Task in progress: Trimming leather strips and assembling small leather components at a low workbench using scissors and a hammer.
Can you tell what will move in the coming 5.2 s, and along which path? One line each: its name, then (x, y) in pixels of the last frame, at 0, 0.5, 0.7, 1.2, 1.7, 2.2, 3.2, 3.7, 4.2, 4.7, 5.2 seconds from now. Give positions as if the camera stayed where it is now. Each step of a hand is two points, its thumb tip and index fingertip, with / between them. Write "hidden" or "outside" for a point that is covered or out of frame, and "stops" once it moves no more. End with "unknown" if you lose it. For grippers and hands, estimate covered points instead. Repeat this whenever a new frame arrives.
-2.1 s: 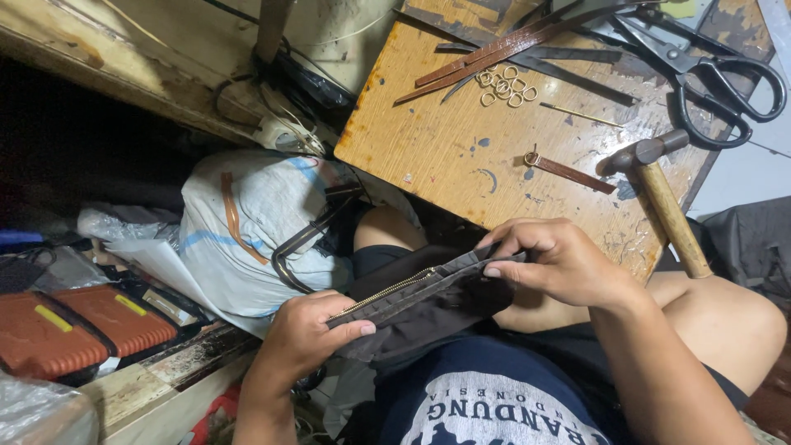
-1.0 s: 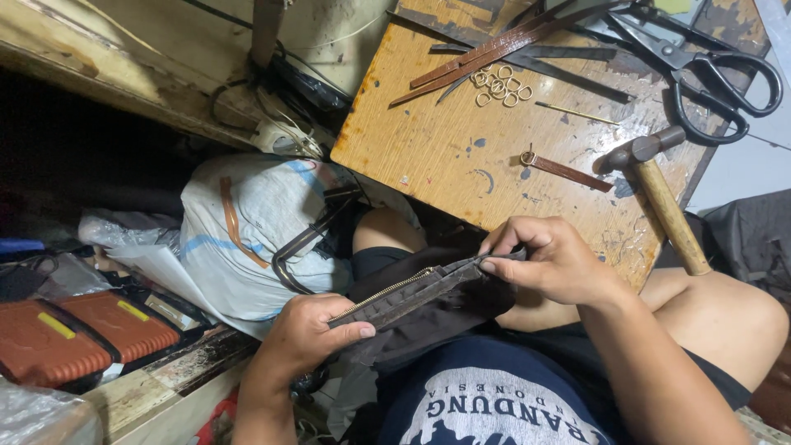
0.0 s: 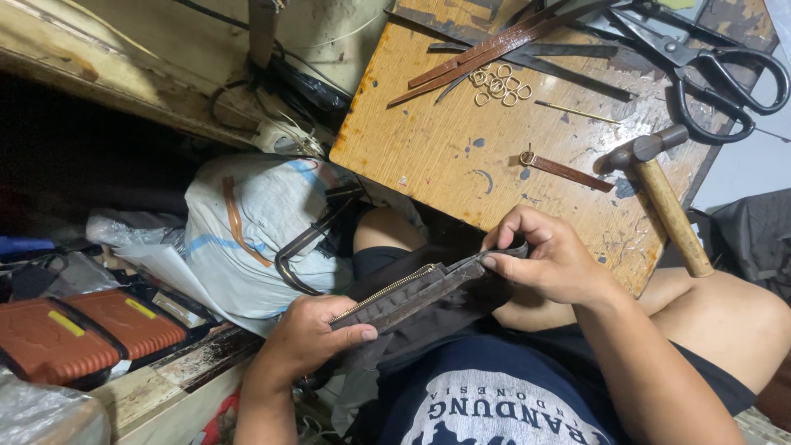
dark brown zippered pouch: (418, 307) (409, 310) (403, 309) (390, 308) (389, 303) (363, 257) (371, 267) (370, 267) (387, 295) (390, 306) (387, 306)
left hand: (368, 335)/(359, 329) (358, 340)/(362, 326) (349, 343)/(349, 334) (341, 338)/(339, 332) (341, 339)/(336, 336) (356, 294)/(358, 278) (388, 302)/(374, 281) (381, 301)/(364, 280) (288, 339)/(213, 285) (323, 345)/(304, 305) (322, 346)/(301, 303)
right hand: (493, 267)/(505, 250) (488, 266)/(485, 245) (483, 274)/(468, 236) (476, 278)/(456, 233) (478, 272)/(461, 223) (393, 341)/(379, 280) (451, 317)/(416, 281) (451, 312)/(413, 288) (488, 305)/(447, 298) (503, 287)/(467, 285) (492, 283)/(464, 277)

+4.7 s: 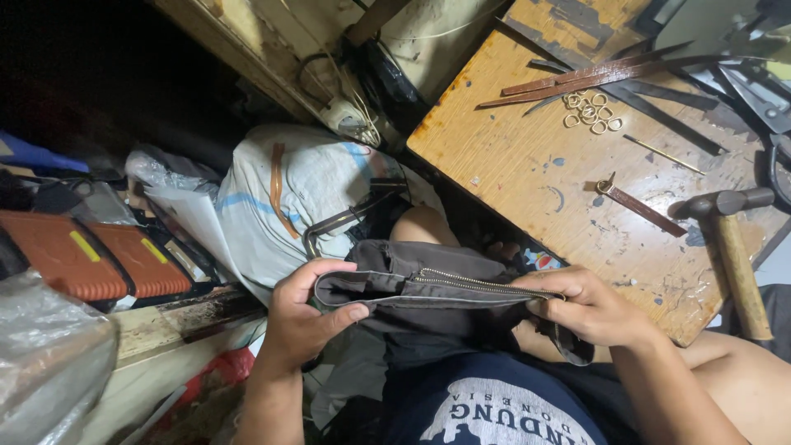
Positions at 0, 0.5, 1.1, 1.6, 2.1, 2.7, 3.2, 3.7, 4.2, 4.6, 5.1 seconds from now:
dark brown zippered pouch: (435, 297) (434, 295) (431, 263) (415, 289) (427, 287) (376, 316) (381, 315) (363, 318) (353, 324) (357, 322) (362, 323)
left hand: (364, 316)/(355, 272) (364, 317)/(353, 269) (347, 307)/(345, 294) (331, 320)/(333, 277) (389, 307)/(392, 291) (326, 357)/(332, 340) (321, 357)/(328, 342) (297, 365)/(302, 347) (344, 417)/(342, 396) (374, 414)/(385, 359) (376, 413)/(386, 363)
right hand: (546, 307)/(510, 297) (540, 299)/(509, 288) (512, 305)/(499, 278) (514, 299)/(484, 278) (495, 305)/(479, 247) (439, 285)/(428, 270) (431, 269)/(433, 268) (417, 291)/(424, 284) (389, 312)/(391, 310) (414, 295)/(397, 294) (440, 351)/(421, 334)

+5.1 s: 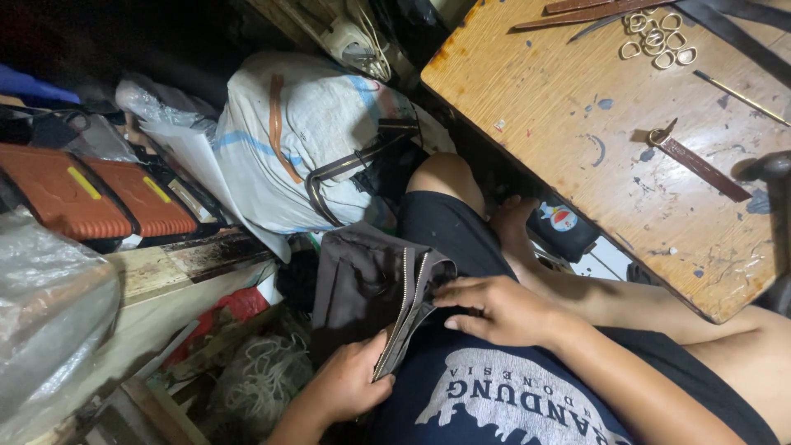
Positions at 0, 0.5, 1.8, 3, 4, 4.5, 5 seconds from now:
dark brown zippered pouch: (374, 294) (375, 294) (287, 270) (328, 125) stops
left hand: (386, 381)/(398, 332) (387, 382)/(407, 330) (233, 291)/(223, 272) (344, 226)/(346, 237) (661, 151)/(689, 109) (700, 162)/(727, 75) (719, 149)/(741, 69)
right hand: (456, 325)/(437, 306) (455, 326)/(446, 316) (591, 225)/(588, 215) (618, 199)/(622, 200) outside outside outside

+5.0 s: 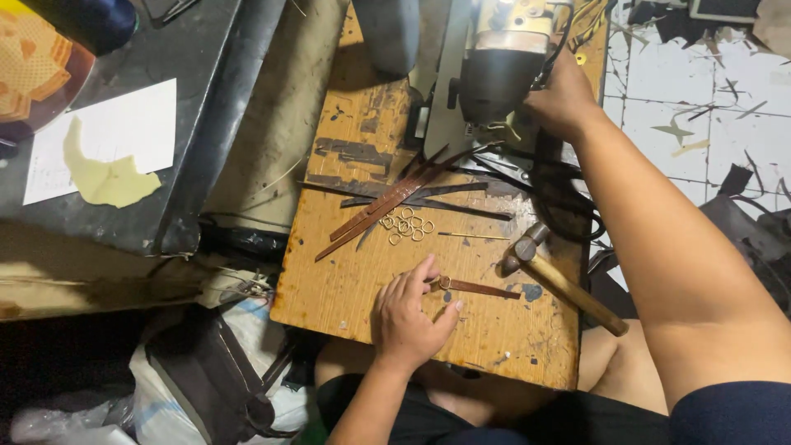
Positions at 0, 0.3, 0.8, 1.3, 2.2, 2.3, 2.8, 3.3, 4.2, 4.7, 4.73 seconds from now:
short brown leather strap with brass ring: (478, 289) (478, 289) (468, 286) (416, 321) hidden hidden hidden (406, 318) (417, 366) (424, 369) (423, 367)
worn white cylindrical punching block: (511, 87) (543, 83) (600, 110) (493, 286) (448, 289) stops
left hand: (453, 303)/(428, 256) (450, 298)/(439, 266) (445, 300)/(436, 286) (390, 310)/(389, 306) (450, 298)/(424, 257) (450, 306)/(424, 259) (438, 318)/(405, 263) (386, 314)/(373, 295) (416, 385)/(398, 350) (412, 381)/(405, 371) (413, 381)/(406, 371)
right hand: (515, 97)/(537, 40) (514, 93)/(544, 57) (568, 122)/(629, 93) (482, 300)/(504, 232) (433, 312)/(456, 243) (434, 313)/(455, 247) (432, 315)/(455, 248) (449, 323)/(467, 294) (422, 384)/(410, 376) (442, 395)/(432, 388) (438, 398)/(431, 393)

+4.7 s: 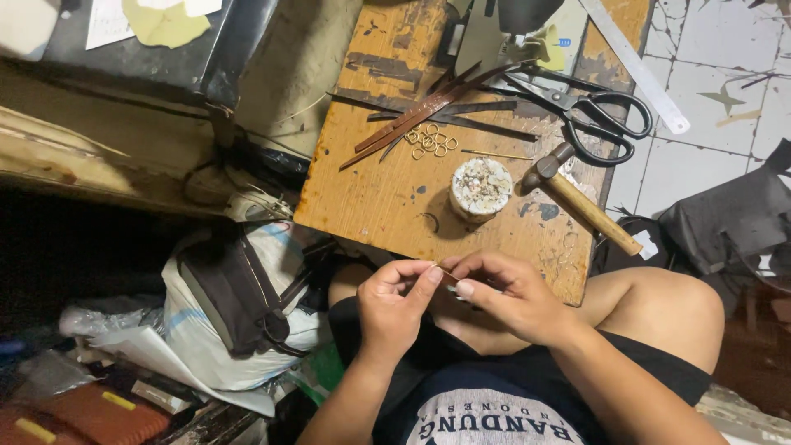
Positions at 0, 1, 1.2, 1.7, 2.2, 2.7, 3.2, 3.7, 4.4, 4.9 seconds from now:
short brown leather strap with brass ring: (446, 272) (455, 276) (455, 267) (460, 261) (456, 273) (460, 278) (469, 287) (474, 287) (470, 295) (465, 295)
left hand: (438, 274)/(431, 266) (448, 279)/(442, 257) (432, 265)/(426, 245) (432, 264)/(429, 254) (445, 279)/(438, 267) (436, 288)/(441, 263) (454, 286)/(458, 274) (460, 289)/(463, 281) (453, 300)/(455, 299) (467, 307)/(464, 300)
right hand: (463, 284)/(455, 282) (468, 296)/(466, 283) (492, 276)/(480, 266) (499, 259)/(489, 249) (475, 277)/(463, 268) (486, 285)/(478, 280) (485, 285)/(486, 292) (490, 284)/(493, 291) (488, 292)/(491, 298) (483, 295)/(486, 300)

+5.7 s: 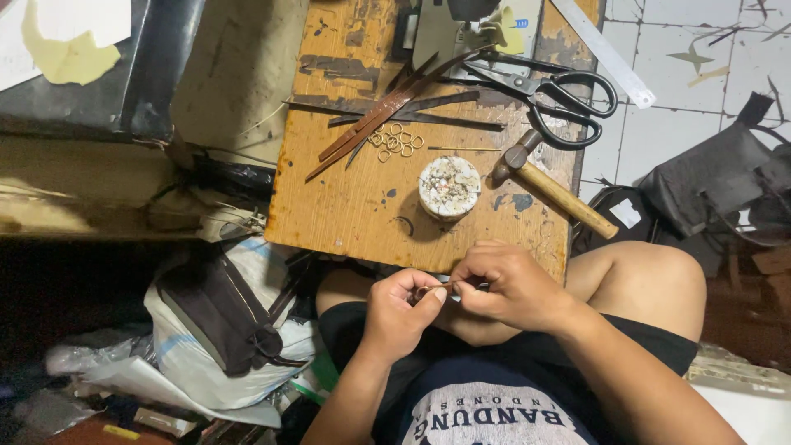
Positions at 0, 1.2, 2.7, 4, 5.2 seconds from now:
short brown leather strap with brass ring: (442, 288) (420, 253) (437, 250) (386, 240) (421, 260)
large black-handled scissors: (546, 95) (589, 138) (451, 297) (609, 185) (540, 113)
left hand: (443, 293)/(443, 289) (397, 269)/(402, 268) (420, 268)/(421, 266) (378, 248)/(383, 232) (425, 272)/(414, 250)
right hand: (452, 287)/(461, 290) (570, 154)/(622, 175) (451, 323)/(462, 337) (583, 213)/(620, 212) (434, 276)/(425, 254)

